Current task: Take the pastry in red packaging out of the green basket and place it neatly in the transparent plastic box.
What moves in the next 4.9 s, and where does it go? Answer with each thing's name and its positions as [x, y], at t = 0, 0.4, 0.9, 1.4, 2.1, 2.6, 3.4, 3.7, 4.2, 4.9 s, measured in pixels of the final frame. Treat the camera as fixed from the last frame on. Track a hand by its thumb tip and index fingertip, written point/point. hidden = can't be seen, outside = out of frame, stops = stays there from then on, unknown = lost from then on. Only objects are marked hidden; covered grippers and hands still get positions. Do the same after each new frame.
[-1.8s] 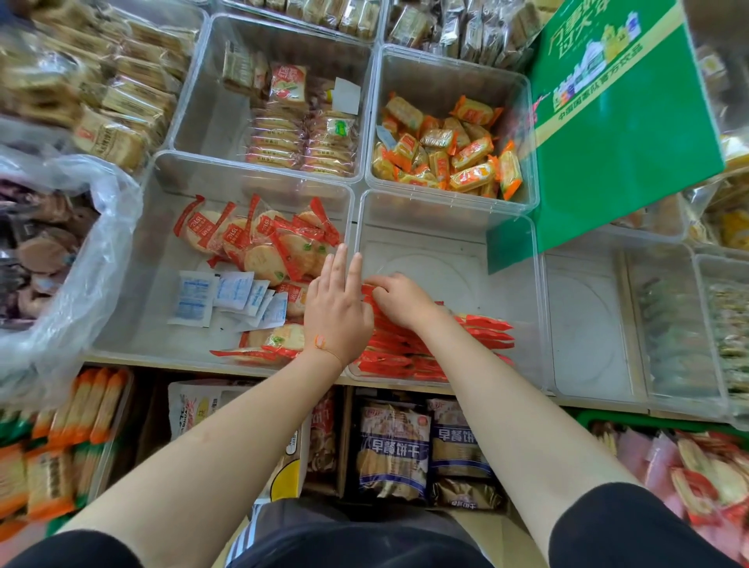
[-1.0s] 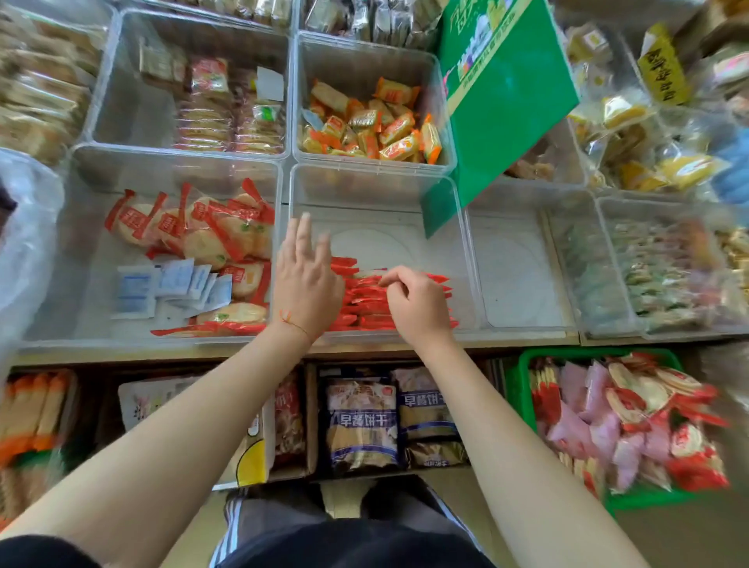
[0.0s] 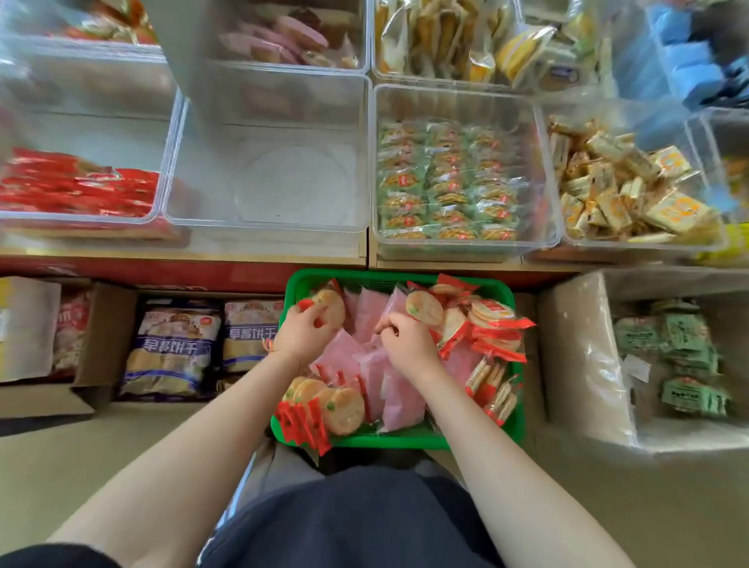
round pastry in red wrapper: [329, 308] [341, 307] [366, 326] [352, 319] [40, 245] outside [4, 107] [5, 106] [0, 113] [106, 161]
round pastry in red wrapper: hidden hidden [384, 321] [399, 333] [123, 269] [53, 180] [96, 161] [93, 168] [96, 169] [100, 170]
left hand: [329, 326]/[326, 303] [331, 323]/[335, 301] [370, 313]/[387, 307] [351, 318]/[335, 310] [26, 246]/[49, 239] outside outside outside outside [74, 146]/[85, 162]
right hand: [389, 331]/[374, 334] [381, 316]/[368, 313] [368, 332]/[363, 301] [392, 311]/[382, 312] [107, 274]/[117, 263] [54, 192]/[57, 184] [109, 160]/[102, 155] [93, 167]/[107, 172] [9, 112]/[4, 103] [121, 158]/[115, 155]

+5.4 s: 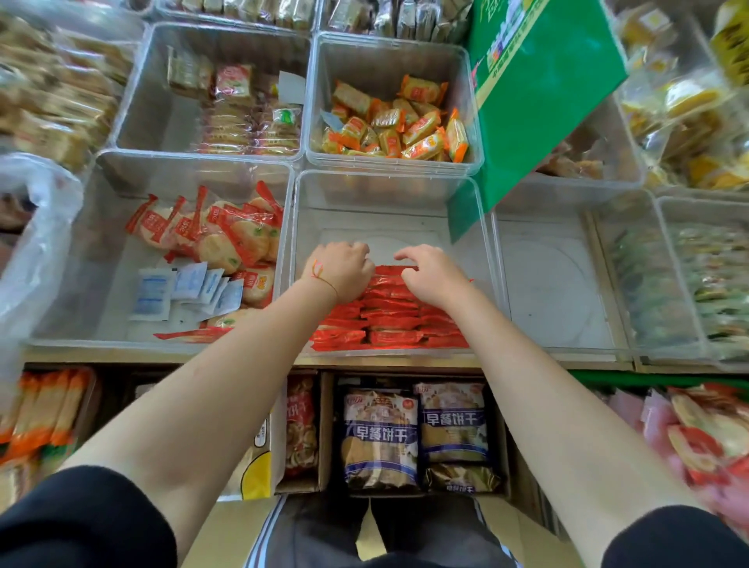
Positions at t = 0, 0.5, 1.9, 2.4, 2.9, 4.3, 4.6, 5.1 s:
round pastry in red wrapper: hidden hidden [654, 444] [582, 442] [524, 438] [336, 304] [359, 296] [362, 272]
round pastry in red wrapper: hidden hidden hidden [601, 424] [597, 421] [456, 351] [438, 332] [469, 254]
left hand: [365, 256]/[361, 255] [516, 388]/[510, 393] [611, 444]/[596, 436] [575, 435]/[561, 435] [533, 458]/[523, 436] [342, 316]/[326, 304] [358, 308]/[342, 309] [362, 280]/[343, 284]
right hand: [407, 269]/[393, 258] [554, 395]/[538, 399] [673, 423]/[662, 413] [615, 446]/[595, 432] [594, 424]/[589, 429] [460, 345]/[467, 333] [448, 321]/[460, 317] [476, 251]/[483, 236]

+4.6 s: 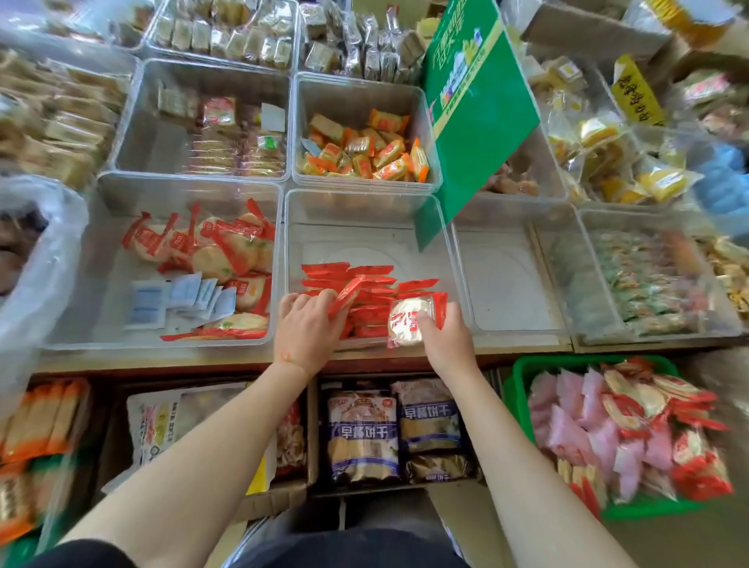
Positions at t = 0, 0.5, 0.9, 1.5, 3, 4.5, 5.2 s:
round pastry in red wrapper: [346, 294] [349, 273] [338, 271] [385, 223] [360, 251] [373, 272] [373, 272]
round pastry in red wrapper: [414, 319] [435, 256] [406, 276] [413, 277] stops
left hand: [346, 304]/[332, 306] [349, 279]/[331, 285] [343, 274]/[332, 274] [367, 221]/[365, 235] [360, 249]/[329, 253] [369, 268]/[366, 254] [494, 394]/[496, 405]
right hand: [421, 309]/[431, 307] [441, 252]/[446, 240] [420, 269]/[408, 273] [388, 239]/[387, 226] [368, 258]/[370, 242] [398, 250]/[393, 254] [505, 395]/[494, 398]

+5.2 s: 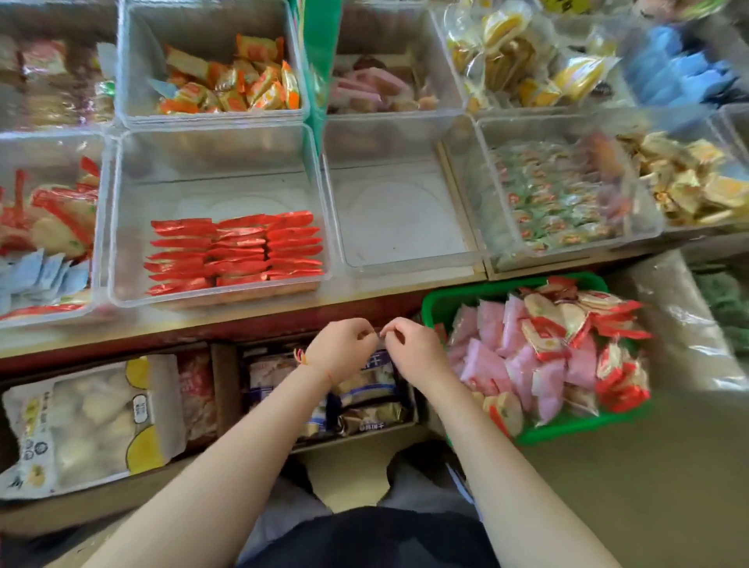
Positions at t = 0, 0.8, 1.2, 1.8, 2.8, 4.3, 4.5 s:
round pastry in red wrapper: hidden [492, 431] [500, 417] [491, 328] [119, 212] [189, 205] [188, 208]
round pastry in red wrapper: hidden [513, 433] [523, 412] [523, 331] [232, 244] hidden [188, 221]
left hand: [373, 334]/[377, 346] [499, 414]/[491, 397] [501, 388]/[503, 405] [497, 329]/[497, 324] [113, 227]/[106, 216] [165, 204]/[163, 166] [164, 203]/[165, 172]
right hand: [389, 334]/[380, 339] [517, 422]/[489, 395] [525, 418]/[523, 394] [517, 321]/[488, 337] [234, 238]/[247, 231] [175, 205]/[181, 215] [194, 202]/[197, 197]

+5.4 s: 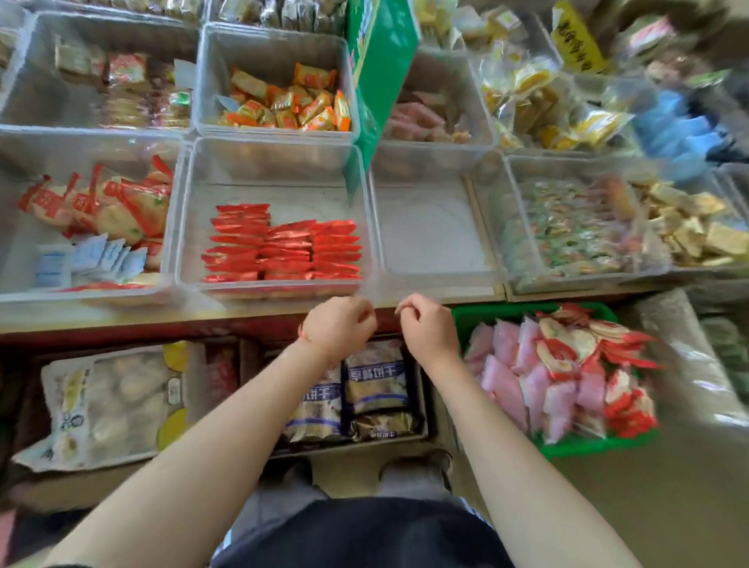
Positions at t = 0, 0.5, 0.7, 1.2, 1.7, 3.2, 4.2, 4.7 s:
round pastry in red wrapper: hidden [482, 423] [484, 423] [511, 417] [473, 367] [238, 174] [252, 165] [282, 201]
round pastry in red wrapper: hidden [491, 429] [511, 443] [538, 384] [484, 357] [305, 195] hidden hidden
left hand: [369, 316]/[372, 320] [476, 421]/[475, 408] [490, 419]/[479, 404] [507, 391]/[505, 400] [462, 331]/[465, 343] [225, 183]/[218, 183] [244, 178]/[244, 171] [260, 202]/[256, 218]
right hand: [409, 313]/[398, 316] [505, 418]/[480, 412] [507, 415]/[504, 417] [555, 379]/[546, 382] [488, 358]/[482, 349] [311, 193]/[302, 181] [250, 169]/[243, 148] [301, 202]/[285, 198]

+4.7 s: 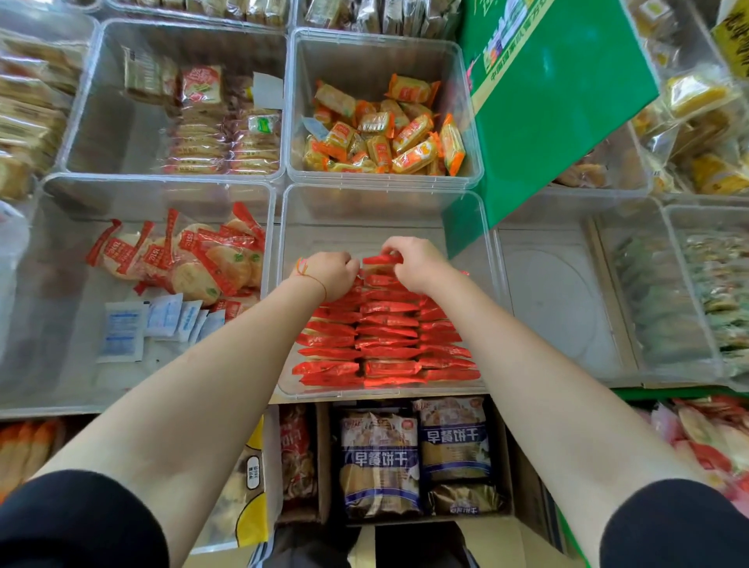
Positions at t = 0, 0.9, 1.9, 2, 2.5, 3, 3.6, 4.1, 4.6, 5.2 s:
round pastry in red wrapper: hidden hidden [602, 519] [588, 518] [663, 532] [673, 510] [672, 481] [672, 475] [450, 532] [385, 476]
round pastry in red wrapper: [700, 430] [700, 430] [700, 430] [700, 430] [700, 430] [700, 432] [719, 454] [720, 464] [506, 482] [441, 443]
left hand: [353, 260]/[344, 273] [385, 307]/[378, 309] [612, 530]/[571, 497] [618, 534]/[583, 502] [647, 500]/[611, 475] [691, 503]/[657, 488] [689, 483]/[651, 463] [681, 477]/[659, 458] [459, 522]/[460, 501] [393, 438]/[400, 441]
right hand: [404, 263]/[382, 255] [437, 294]/[421, 289] [605, 539]/[616, 551] [594, 547]/[590, 532] [680, 518]/[700, 543] [703, 480]/[708, 443] outside outside [545, 527]/[526, 500] [439, 473]/[431, 433]

